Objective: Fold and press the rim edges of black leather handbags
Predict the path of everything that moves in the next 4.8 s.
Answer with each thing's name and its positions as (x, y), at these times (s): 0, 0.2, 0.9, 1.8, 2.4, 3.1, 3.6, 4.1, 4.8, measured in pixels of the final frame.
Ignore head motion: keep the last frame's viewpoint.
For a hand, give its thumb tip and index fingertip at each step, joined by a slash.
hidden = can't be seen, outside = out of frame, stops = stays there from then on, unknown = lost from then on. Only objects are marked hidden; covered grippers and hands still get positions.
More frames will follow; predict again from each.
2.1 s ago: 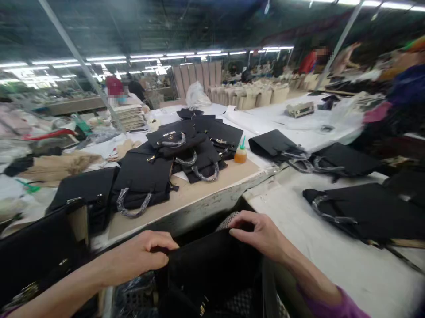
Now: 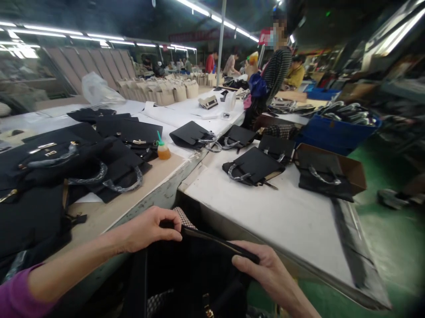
black leather handbag: (193, 278) (195, 273) (192, 271) (189, 268) (202, 263) (188, 267) (175, 271) (173, 277) (162, 272)
left hand: (183, 236)/(176, 236) (182, 230)/(173, 234) (178, 233)/(169, 239) (179, 223)/(172, 228) (188, 227)/(184, 231) unknown
right hand: (233, 258)/(223, 241) (233, 253)/(224, 239) (230, 250)/(230, 252) (224, 236)/(232, 241) (201, 235)/(207, 244) (187, 239)/(195, 241) (183, 233)/(192, 244) (176, 240)/(185, 247) (175, 228)/(162, 230)

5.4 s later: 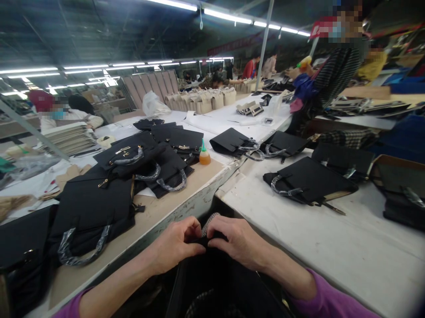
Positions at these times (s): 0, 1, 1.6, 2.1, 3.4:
black leather handbag: (216, 284) (221, 287) (223, 283) (225, 288) hidden
left hand: (204, 249)/(201, 239) (206, 250)/(202, 247) (205, 245)/(206, 246) (207, 242)/(213, 248) (238, 241)/(236, 222)
right hand: (212, 244)/(209, 240) (211, 245)/(211, 239) (217, 244)/(211, 247) (217, 241)/(212, 249) unknown

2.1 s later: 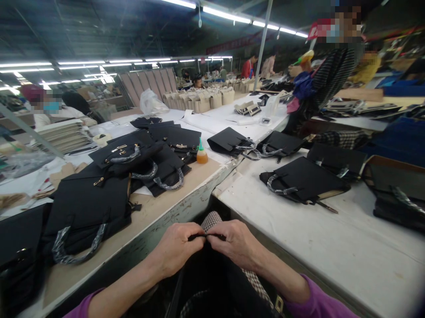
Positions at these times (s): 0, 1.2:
left hand: (202, 239)/(208, 245) (232, 237)/(231, 219)

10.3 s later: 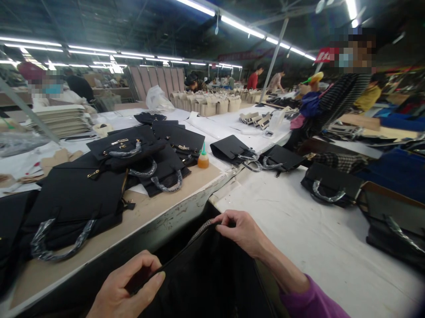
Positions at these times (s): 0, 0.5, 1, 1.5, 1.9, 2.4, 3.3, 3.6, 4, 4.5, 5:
black leather handbag: (209, 281) (199, 284) (202, 285) (201, 275) (205, 270) (212, 269) (213, 268) (212, 274) (208, 282) (222, 312) (226, 297)
right hand: (220, 228)/(227, 232) (216, 225)/(224, 230) (217, 228)/(224, 233) (218, 228)/(225, 233) (219, 232)/(228, 236) (220, 232)/(227, 238) (226, 229)/(233, 230) (226, 230)/(232, 226) (260, 293)/(255, 237) outside outside/(279, 282)

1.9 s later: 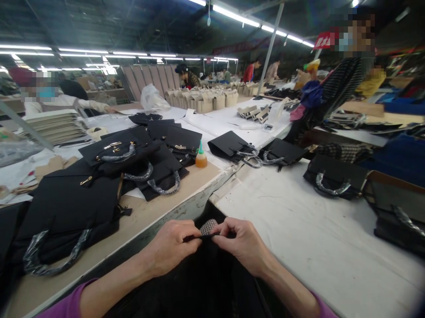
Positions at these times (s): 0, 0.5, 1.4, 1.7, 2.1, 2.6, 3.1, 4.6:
black leather handbag: (203, 283) (211, 280) (211, 279) (211, 286) (206, 296) outside (228, 311) outside
left hand: (199, 239)/(199, 250) (208, 236)/(210, 241) (210, 239)/(213, 244) (224, 236)/(221, 238) (219, 228)/(213, 236) (211, 248)/(214, 249) (210, 269)/(233, 244) (254, 265)/(240, 264)
right hand: (218, 238)/(226, 243) (218, 238)/(226, 244) (225, 235)/(233, 236) (226, 235)/(231, 231) (264, 310)/(257, 243) outside outside/(285, 289) outside/(304, 312)

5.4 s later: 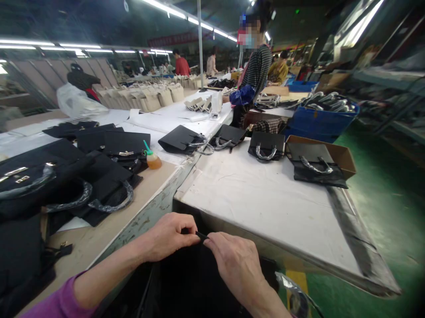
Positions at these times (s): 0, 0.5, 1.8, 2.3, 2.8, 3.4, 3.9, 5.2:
black leather handbag: (193, 284) (178, 280) (171, 281) (165, 282) (170, 279) (173, 277) (174, 280) (166, 278)
left hand: (201, 238)/(190, 244) (184, 234)/(177, 240) (167, 245)/(170, 226) (163, 240)/(169, 229) (168, 235)/(175, 234) (172, 233)/(166, 238) (171, 235)/(165, 241) (161, 237)/(165, 239)
right hand: (211, 242)/(210, 248) (207, 239)/(206, 247) (194, 237)/(196, 249) (190, 236)/(187, 244) (192, 235)/(186, 238) (195, 235)/(191, 242) (192, 238)/(188, 244) (183, 233)/(180, 244)

